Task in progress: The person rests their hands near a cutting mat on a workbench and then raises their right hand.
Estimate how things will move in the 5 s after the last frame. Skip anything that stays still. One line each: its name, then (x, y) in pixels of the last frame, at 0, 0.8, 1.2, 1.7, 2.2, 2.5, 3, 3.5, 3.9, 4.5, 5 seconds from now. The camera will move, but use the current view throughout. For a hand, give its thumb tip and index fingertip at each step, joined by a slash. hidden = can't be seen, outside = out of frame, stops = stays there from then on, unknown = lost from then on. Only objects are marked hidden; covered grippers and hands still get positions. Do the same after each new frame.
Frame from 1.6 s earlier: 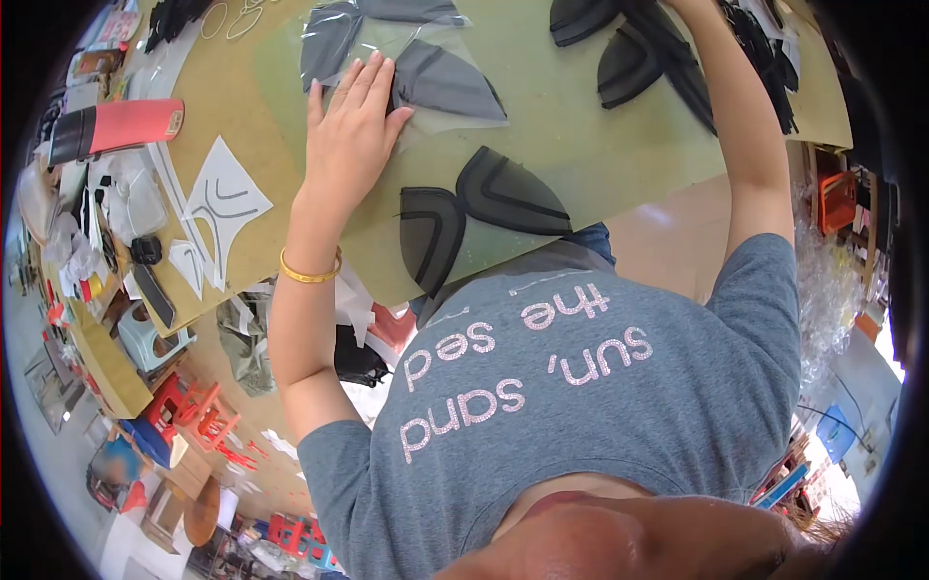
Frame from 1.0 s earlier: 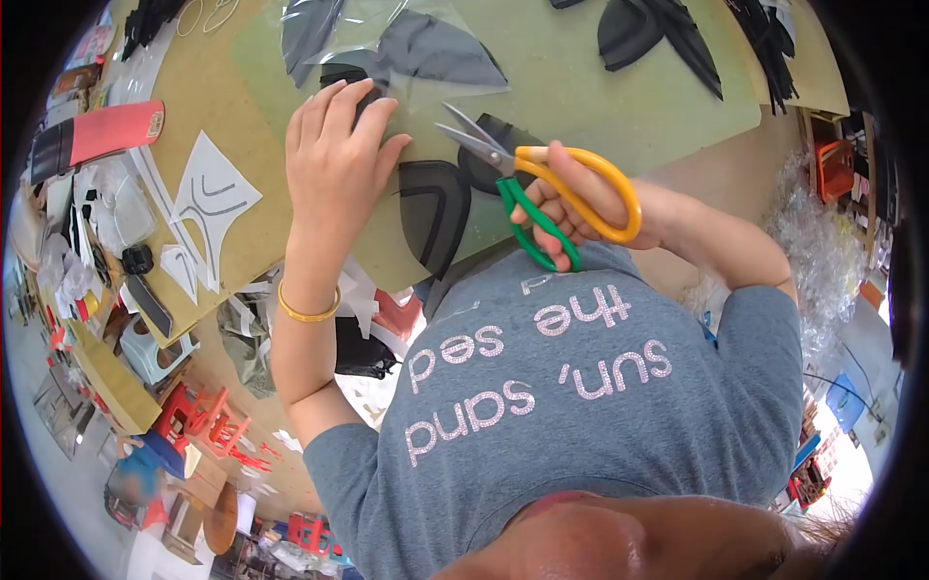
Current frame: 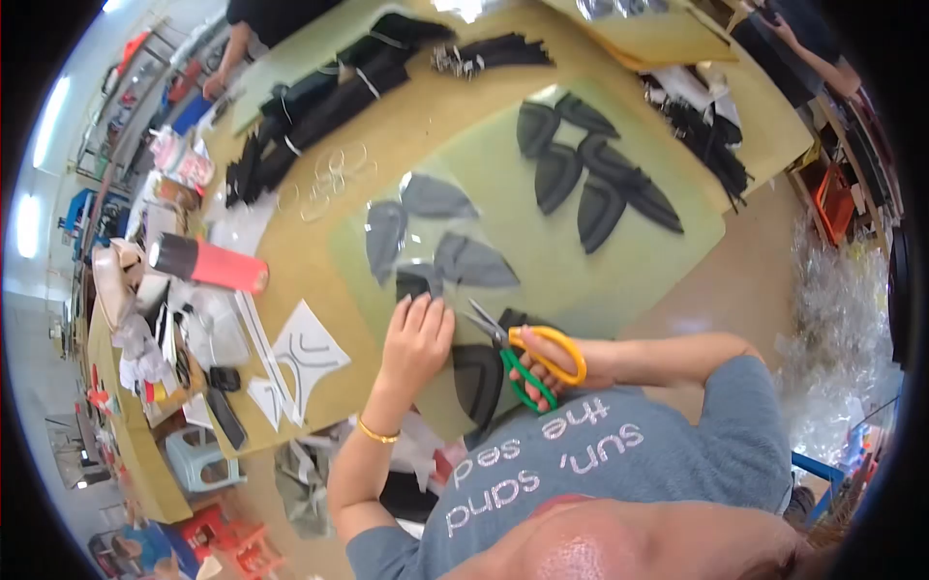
scissors with yellow and green handles: (520, 352) (511, 345) (509, 340) (503, 342) (499, 334) (498, 333) (546, 350) (612, 176) (608, 185) stops
clear plastic transfer film: (464, 270) (458, 268) (462, 270) (463, 267) (463, 266) (462, 265) (464, 271) (462, 271) (446, 259) (437, 270) (436, 283)
left hand: (444, 326)/(446, 309) (435, 316)/(434, 313) (439, 317)/(439, 313) (439, 314)/(440, 310) (439, 314)/(439, 310) (439, 314)/(438, 311) (440, 322)/(438, 319) (435, 330)/(435, 321) (438, 334)/(434, 322) (423, 358)/(414, 337) (417, 345)/(411, 334)
right hand: (518, 322)/(516, 380) (504, 318)/(506, 374) (498, 311)/(500, 369) (484, 324)/(496, 363) (477, 319)/(493, 353) (474, 318)/(492, 353) (519, 336)/(535, 367) (548, 223)/(531, 202) (471, 308)/(446, 297) (462, 312)/(439, 305) (459, 319)/(436, 306)

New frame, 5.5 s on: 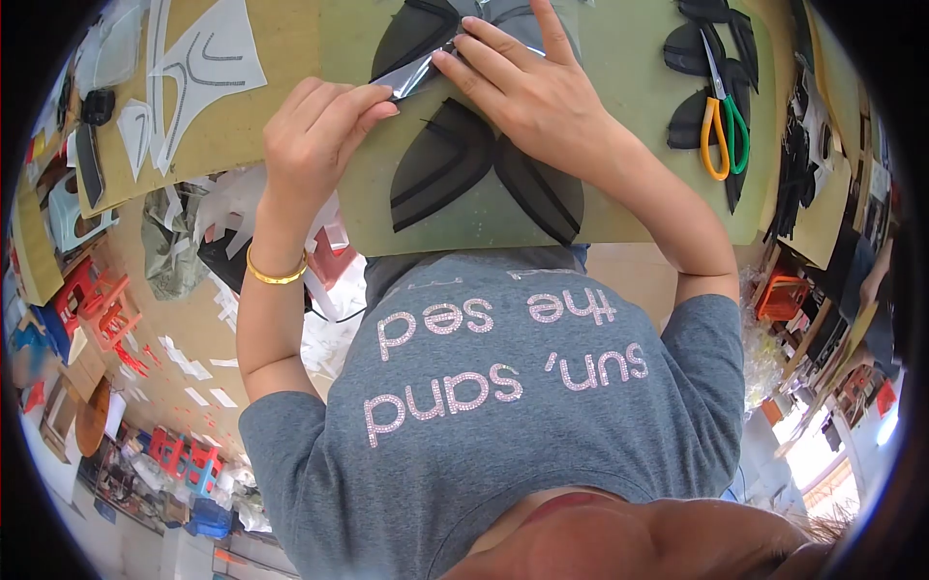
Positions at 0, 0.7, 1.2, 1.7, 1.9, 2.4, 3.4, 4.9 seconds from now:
clear plastic transfer film: (453, 43) (445, 53) (454, 46) (516, 42) (516, 42) (517, 38) (511, 41) (518, 38)
left hand: (387, 112)/(375, 98) (384, 117)/(377, 100) (386, 142)/(384, 97) (434, 157)/(420, 90) (445, 118)/(440, 79) (506, 131)/(512, 56) (500, 128)/(513, 62) (525, 150)/(509, 65)
right hand: (478, 90)/(452, 53) (479, 94)/(454, 57) (470, 93)/(458, 59) (619, 42)/(599, 2) (635, 119)/(629, 83) (589, 130)/(580, 107) (585, 129)/(582, 112) (574, 60)/(585, 24)

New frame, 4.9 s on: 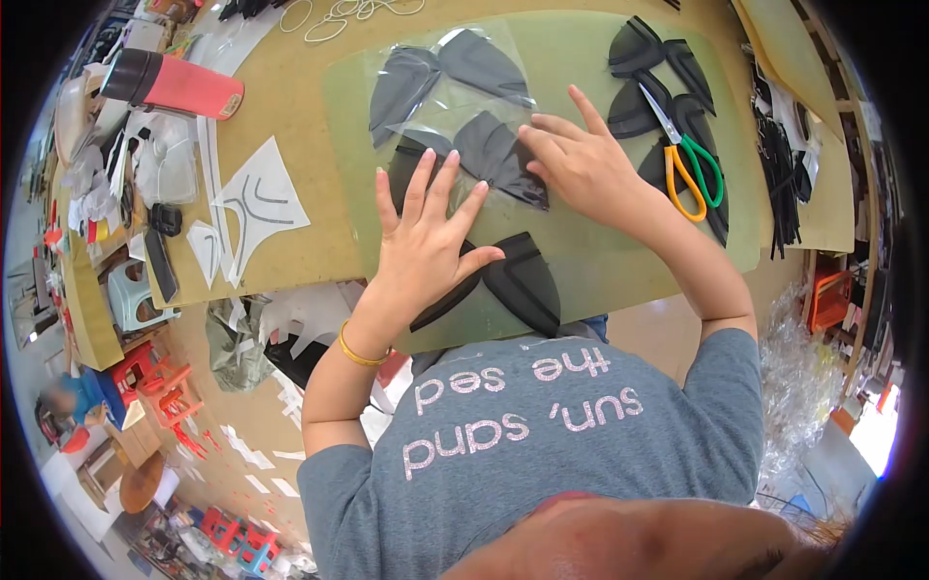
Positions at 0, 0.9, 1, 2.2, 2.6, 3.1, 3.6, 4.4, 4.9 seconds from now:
small rhinestone transfer sheet: (205, 248) (207, 241) (208, 242) (339, 232) (437, 263) (428, 235) (408, 223) (385, 97) (395, 123)
clear plastic transfer film: (492, 155) (483, 123) stops
left hand: (504, 256)/(481, 189) (198, 242)/(186, 243) (202, 244)/(190, 249) (325, 236)/(318, 208) (390, 210)/(388, 191) (395, 218)/(391, 220) (343, 170)/(368, 159) (360, 125)/(353, 107) (376, 141)/(351, 117)
right hand: (529, 169)/(529, 133) (511, 276)/(502, 232) (509, 267)/(499, 225) (340, 210)/(341, 180) (426, 202)/(422, 192) (437, 215)/(386, 182) (397, 177)/(393, 167) (404, 62)/(385, 32) (406, 83)/(370, 51)

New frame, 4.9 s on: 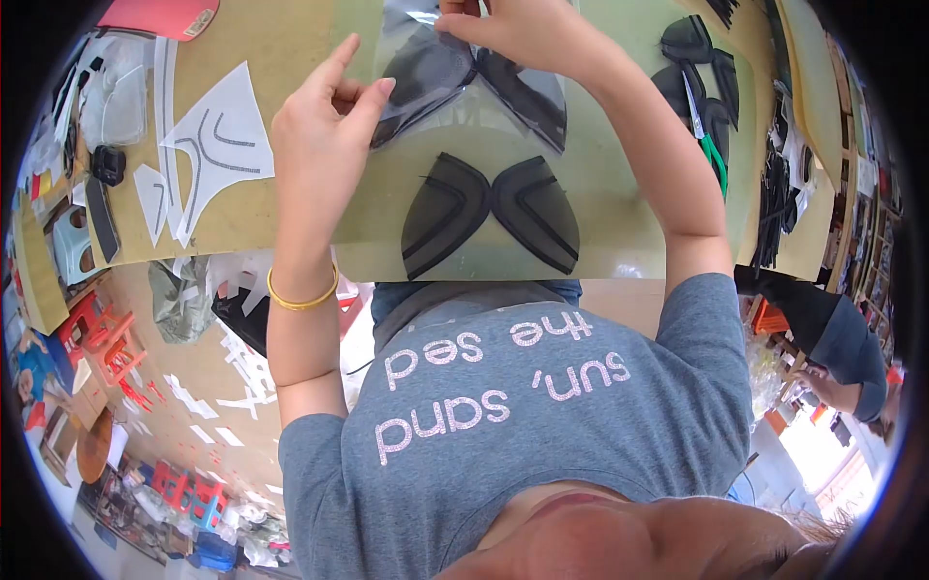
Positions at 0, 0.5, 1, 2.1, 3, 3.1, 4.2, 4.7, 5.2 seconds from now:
pair of black mesh bra cups: (491, 203) (491, 203) (491, 203) (491, 203) (491, 203) (491, 203) (491, 203) (476, 197) (455, 160)
large rhinestone transfer sheet: (219, 141) (219, 141) (219, 141) (219, 141) (219, 141) (219, 141) (219, 141) (219, 141) (239, 122)
left hand: (387, 84)/(358, 47) (392, 83)/(356, 43) (392, 81)/(359, 45) (415, 72)/(414, 32) (421, 85)/(409, 59) (433, 75)/(414, 57) unknown
right hand: (444, 20)/outside (434, 23)/outside (431, 26)/outside (447, 132)/(437, 75) unknown

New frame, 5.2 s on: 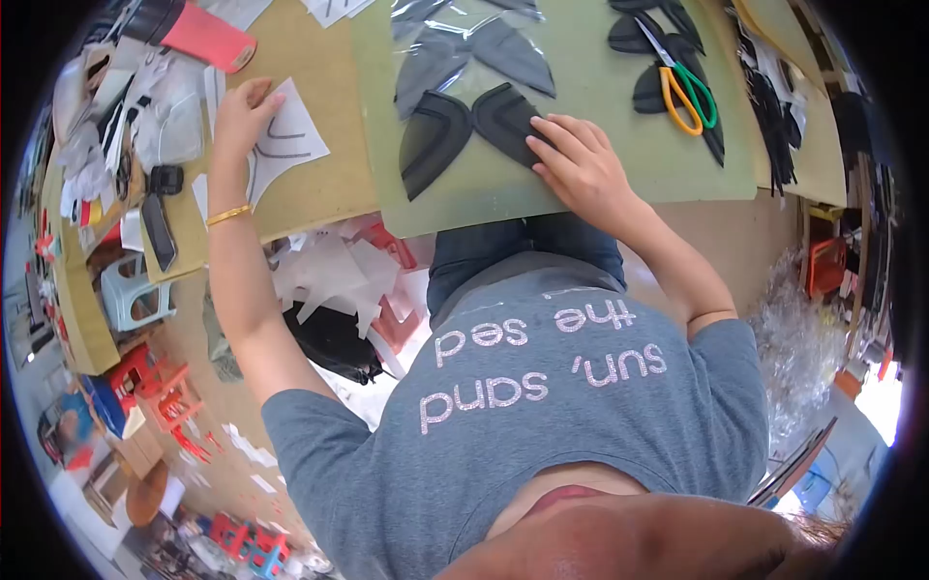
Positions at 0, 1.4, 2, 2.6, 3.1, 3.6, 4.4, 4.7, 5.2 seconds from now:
pair of black mesh bra cups: (472, 128) (634, 196) (521, 119) (492, 155) (528, 113) (496, 136) stops
large rhinestone transfer sheet: (286, 136) (557, 139) (773, 128) (741, 108) (763, 103) (733, 116) (653, 183) (587, 151) (515, 137)
left hand: (275, 94)/(263, 80) outside (497, 167)/(553, 143) (418, 164)/(441, 155) (437, 135)/(457, 126) (452, 166)/(477, 147) (525, 154)/(523, 119) (492, 157)/(489, 143) (456, 170)/(437, 158)
right hand: (542, 167)/(535, 141) outside (767, 48)/(767, 39) (776, 48)/(777, 40) (775, 30)/(776, 22) (752, 27)/(752, 19) (712, 66)/(720, 57) (697, 112)/(724, 84) (562, 113)/(552, 48)

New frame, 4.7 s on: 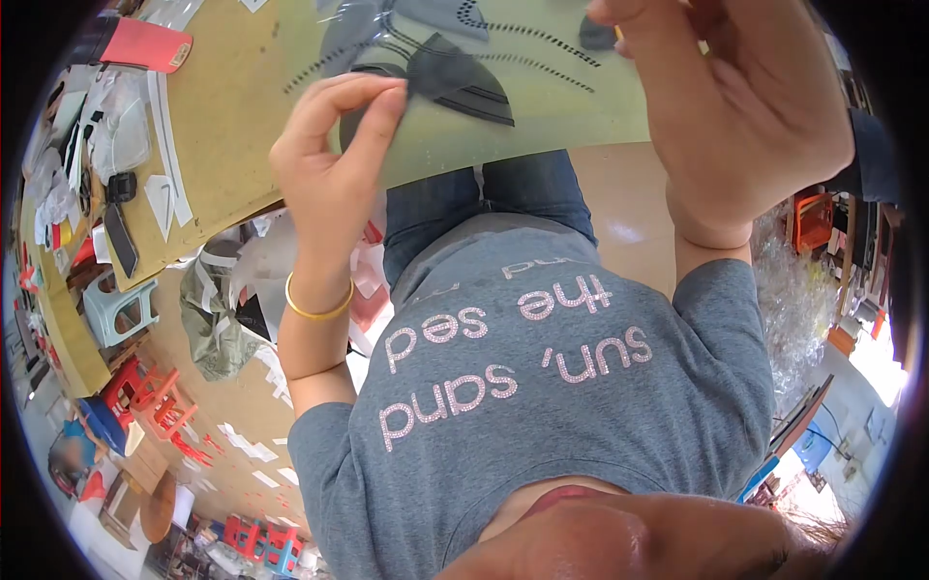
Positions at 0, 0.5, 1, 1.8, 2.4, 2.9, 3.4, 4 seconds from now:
large rhinestone transfer sheet: (447, 43) (429, 81) (434, 85) (441, 92) (447, 97) (447, 91) (444, 94) (398, 124)
left hand: (395, 99)/(391, 85) (378, 126)/(358, 116) (384, 120)/(368, 120) (388, 121)/(383, 121) (388, 121)/(383, 121) (388, 121)/(384, 121) (390, 123)/(384, 125) (376, 124)/(371, 124)
right hand: outside (487, 48)/outside (487, 55)/outside (490, 62)/(468, 22) (490, 63)/(471, 30) (491, 63)/(475, 34) (488, 69)/(479, 55) (414, 122)/(379, 80)

